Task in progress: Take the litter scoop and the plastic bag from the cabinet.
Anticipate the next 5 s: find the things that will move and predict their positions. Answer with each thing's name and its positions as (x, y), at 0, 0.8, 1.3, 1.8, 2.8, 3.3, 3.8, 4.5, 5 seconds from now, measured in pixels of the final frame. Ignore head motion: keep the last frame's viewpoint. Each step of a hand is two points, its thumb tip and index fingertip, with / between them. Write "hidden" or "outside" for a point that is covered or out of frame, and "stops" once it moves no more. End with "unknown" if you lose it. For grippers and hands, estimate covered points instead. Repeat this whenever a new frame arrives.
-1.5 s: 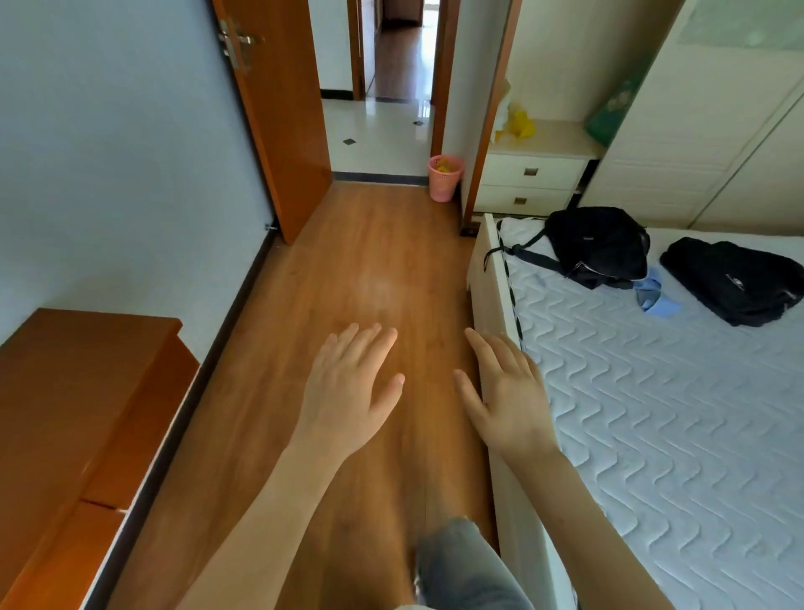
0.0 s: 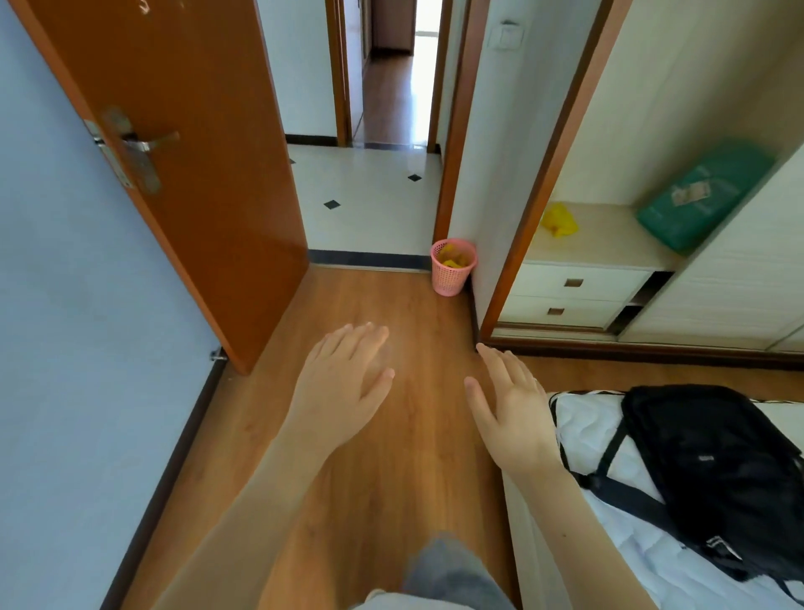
left hand: (392, 366)/(384, 334) (443, 170)/(438, 170) (532, 167)/(539, 166) (600, 152)/(619, 154) (653, 149)/(646, 147) (616, 150)/(611, 140) (598, 140)/(593, 132) (559, 167)/(549, 166) (571, 160)/(576, 155)
right hand: (473, 378)/(480, 346) (475, 182)/(482, 175) (561, 181)/(575, 186) (615, 167)/(635, 168) (678, 155)/(681, 152) (638, 141)/(635, 142) (615, 133)/(609, 132) (574, 149)/(568, 147) (564, 153)/(566, 156)

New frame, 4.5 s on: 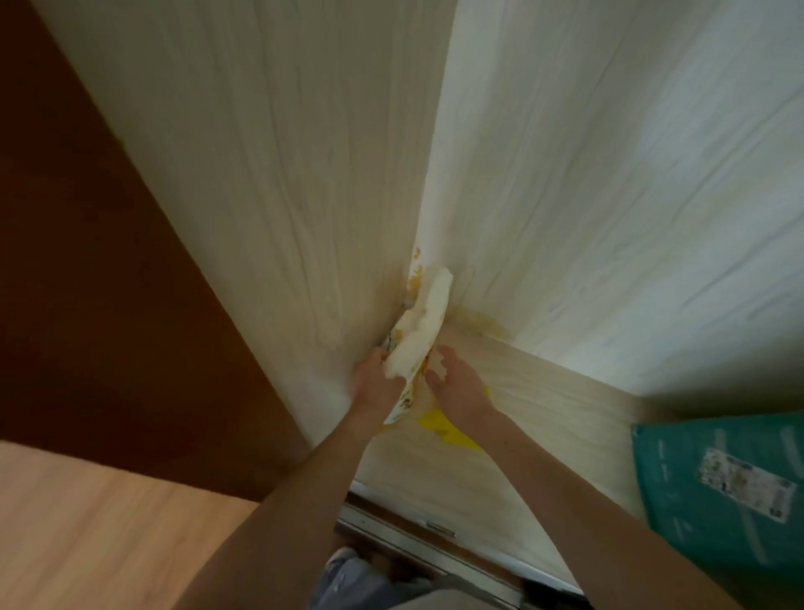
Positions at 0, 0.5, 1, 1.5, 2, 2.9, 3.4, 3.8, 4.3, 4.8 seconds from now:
white cat litter bag: (418, 337) (417, 331) (425, 330) (419, 347) (419, 342) (440, 339) (442, 326) (442, 332) (437, 334) (440, 343)
gray-blue litter scoop: hidden hidden hidden hidden hidden (424, 366) hidden hidden hidden (448, 342)
left hand: (402, 377)/(391, 361) (414, 385)/(432, 377) (439, 363)/(425, 378) (378, 328)/(374, 343) (389, 314)/(386, 304) (401, 323)/(400, 312) unknown
right hand: (427, 364)/(435, 342) (424, 350)/(426, 359) (436, 355)/(436, 365) (473, 358)/(464, 380) (464, 328)/(468, 336) (480, 342)/(494, 355) (469, 324)/(484, 302) (470, 345)/(476, 324) (466, 339)/(466, 322) (489, 334)/(487, 319)

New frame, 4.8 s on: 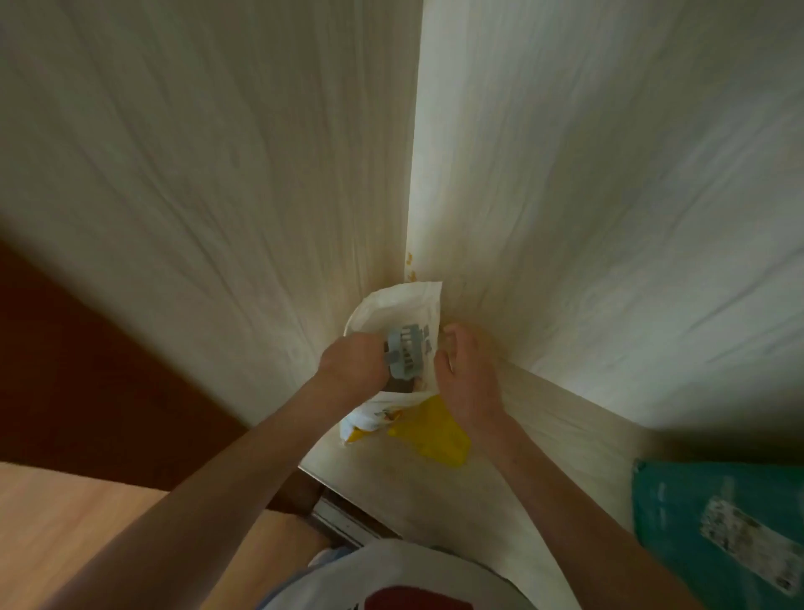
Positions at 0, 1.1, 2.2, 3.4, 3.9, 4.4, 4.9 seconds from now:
white cat litter bag: (392, 352) (393, 344) (376, 328) (375, 339) stops
gray-blue litter scoop: (402, 352) (497, 376) (457, 351) (519, 435) (559, 372) (520, 407) (394, 501)
yellow plastic bag: (431, 431) (431, 431) (431, 431) (457, 419) (484, 435) (442, 460) outside
left hand: (378, 360)/(374, 360) (410, 382)/(395, 382) (393, 370)/(400, 357) (461, 431)/(431, 402) (489, 450)/(481, 381) (378, 472)/(369, 424) (316, 571)/(296, 526)
right hand: (440, 348)/(442, 332) (467, 391)/(471, 386) (438, 373)/(436, 371) (500, 449)/(498, 454) (506, 419)/(508, 402) (461, 450)/(466, 433) (332, 575)/(340, 538)

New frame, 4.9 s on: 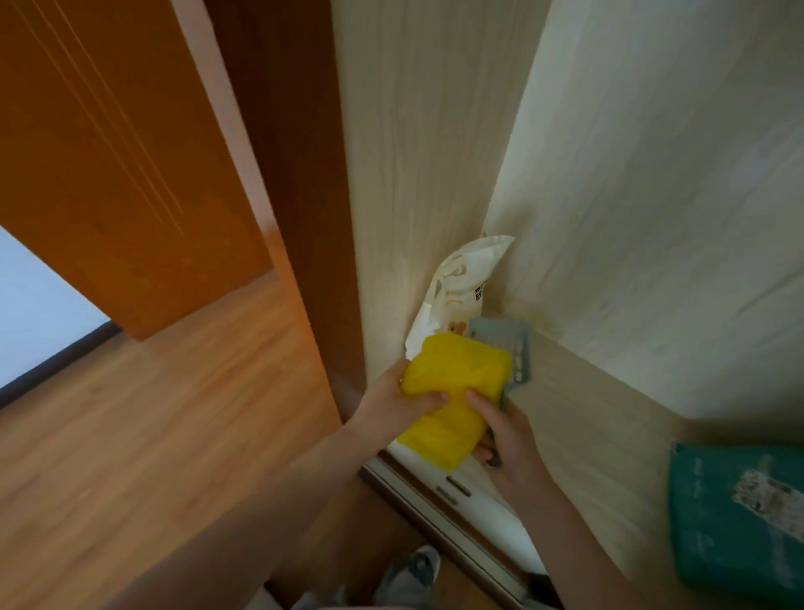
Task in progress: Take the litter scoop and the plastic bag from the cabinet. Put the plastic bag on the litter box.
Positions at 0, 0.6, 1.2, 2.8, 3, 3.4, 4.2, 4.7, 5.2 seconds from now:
gray-blue litter scoop: (507, 352) (253, 448) outside hidden outside hidden hidden hidden hidden
yellow plastic bag: (452, 392) (137, 505) outside hidden outside hidden hidden hidden hidden
left hand: (447, 393)/(430, 368) (145, 507)/(125, 483) outside unknown
right hand: (464, 388)/(462, 379) (261, 485)/(257, 511) outside unknown

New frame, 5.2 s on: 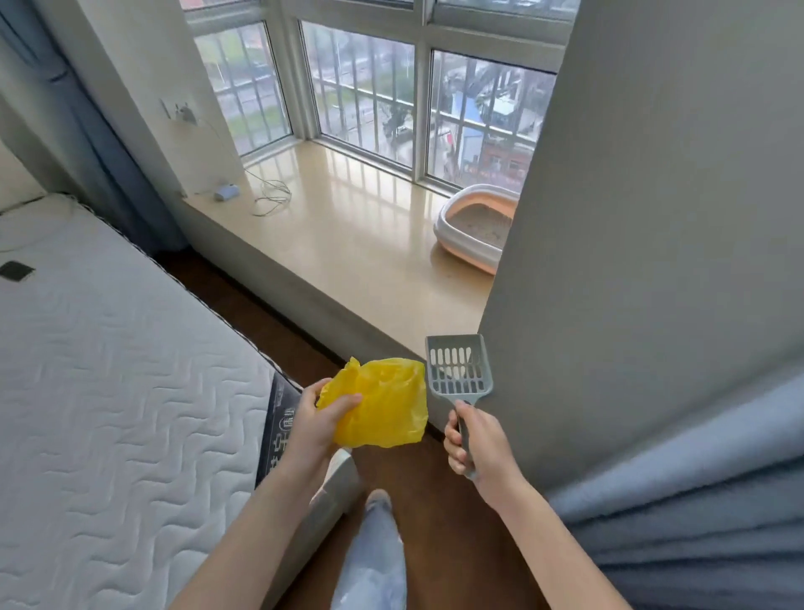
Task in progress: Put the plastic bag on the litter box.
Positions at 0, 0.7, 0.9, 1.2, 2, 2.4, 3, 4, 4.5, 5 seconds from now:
gray-blue litter scoop: (459, 377) (432, 240) (442, 222) (442, 195) (418, 210) (450, 276) (472, 339) (481, 339) stops
yellow plastic bag: (377, 402) (371, 240) (380, 216) (392, 191) (367, 184) (406, 233) (437, 304) (426, 292) stops
white and orange litter box: (480, 228) (480, 228) (480, 228) (480, 228) (480, 228) (480, 228) (480, 228) (497, 226) (497, 230) (476, 222)
left hand: (366, 392)/(340, 377) (359, 237)/(348, 234) (372, 214)/(358, 209) (385, 201)/(375, 187) (362, 192)/(370, 180) (401, 233)/(409, 224) (432, 304)/(434, 294) (442, 235)/(455, 225) (440, 237)/(439, 230) (423, 231)/(421, 225)
right hand: (455, 406)/(452, 423) (423, 245)/(417, 248) (427, 222)/(420, 227) (411, 186)/(421, 204) (384, 198)/(387, 202) (434, 268)/(427, 267) (460, 339)/(450, 339) (448, 232)/(461, 225) (441, 232)/(447, 236) (423, 226)/(428, 229)

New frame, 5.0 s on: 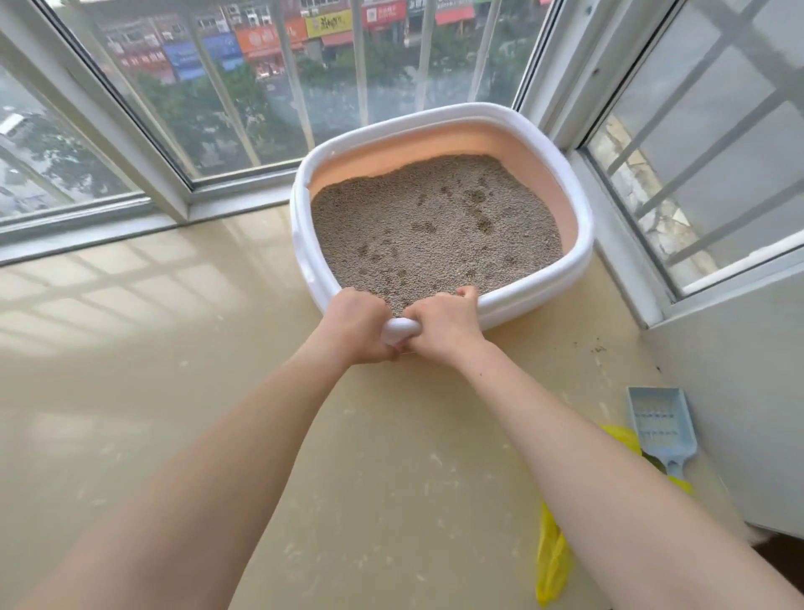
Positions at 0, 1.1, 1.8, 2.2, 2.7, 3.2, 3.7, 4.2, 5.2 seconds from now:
yellow plastic bag: (584, 491) (584, 491) (584, 491) (584, 491) (584, 491) (584, 491) (592, 485) (586, 533) outside
white and orange litter box: (440, 224) (321, 349) (336, 381) (323, 415) (310, 456) (312, 474) stops
left hand: (402, 345)/(373, 330) (377, 523)/(347, 517) (239, 592)/(211, 556) outside outside (463, 609)/(425, 571) (497, 554)/(471, 558) (513, 567)/(477, 544) outside
right hand: (395, 338)/(412, 335) (370, 524)/(384, 500) outside/(315, 579) outside outside (552, 533)/(552, 478) (592, 506)/(584, 429) (586, 532)/(573, 456) outside

